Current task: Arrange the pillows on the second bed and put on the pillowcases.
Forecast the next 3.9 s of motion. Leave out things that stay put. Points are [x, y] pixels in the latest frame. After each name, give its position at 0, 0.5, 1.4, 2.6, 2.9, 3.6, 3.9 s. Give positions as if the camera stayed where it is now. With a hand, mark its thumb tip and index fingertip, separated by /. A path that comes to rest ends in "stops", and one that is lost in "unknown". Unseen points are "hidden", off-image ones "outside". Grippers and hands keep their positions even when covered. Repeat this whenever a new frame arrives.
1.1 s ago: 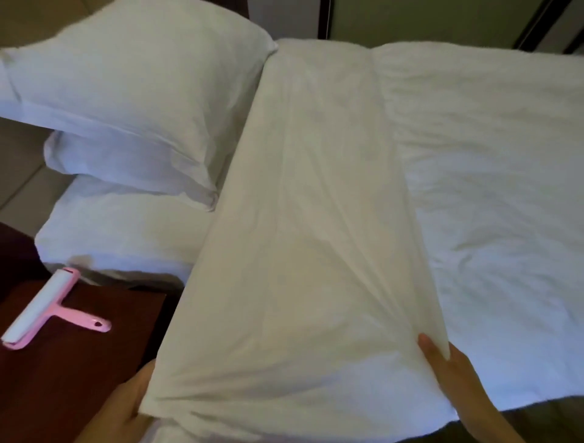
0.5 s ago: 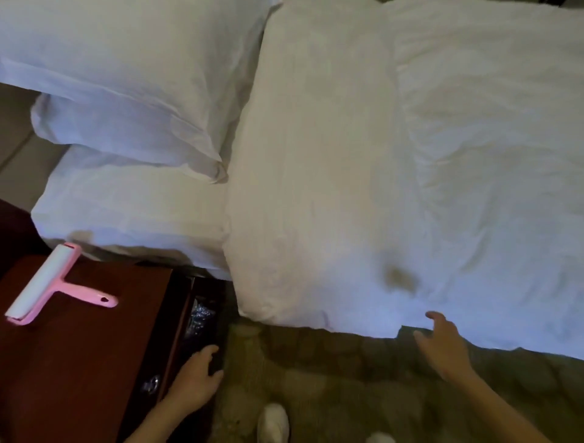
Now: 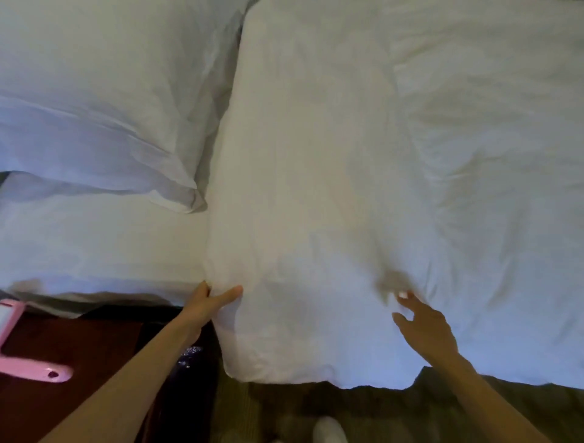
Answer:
white duvet: [429, 192] [403, 191] [381, 183] [399, 144] [409, 149] [492, 166] [555, 153]
left hand: [242, 287]/[227, 275] [240, 284]/[234, 277] [184, 285]/[169, 290] [249, 185]/[241, 172] [286, 174]/[278, 158] [569, 211]/[534, 202] outside/[574, 221]
right hand: [395, 305]/[400, 286] [406, 260]/[418, 267] [361, 274]/[368, 283] [326, 178]/[329, 154] [453, 148]/[456, 143] outside outside

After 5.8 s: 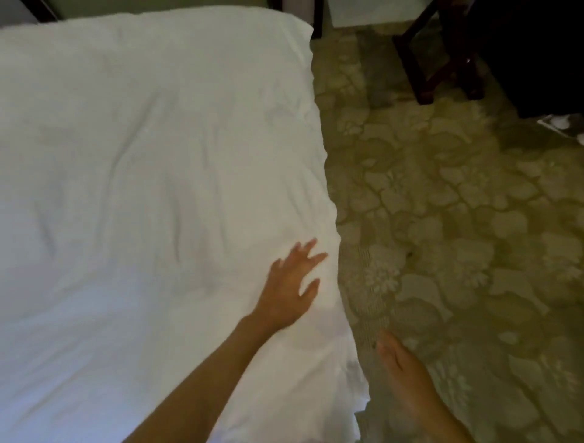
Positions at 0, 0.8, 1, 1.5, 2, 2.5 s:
white duvet: [137, 215] [134, 206] [134, 206] [134, 206] [134, 206] [75, 378]
right hand: [379, 335]/[376, 320] [301, 130]/[302, 140] [219, 93]/[208, 90] [246, 144]/[232, 134] [298, 308]/[289, 320] outside

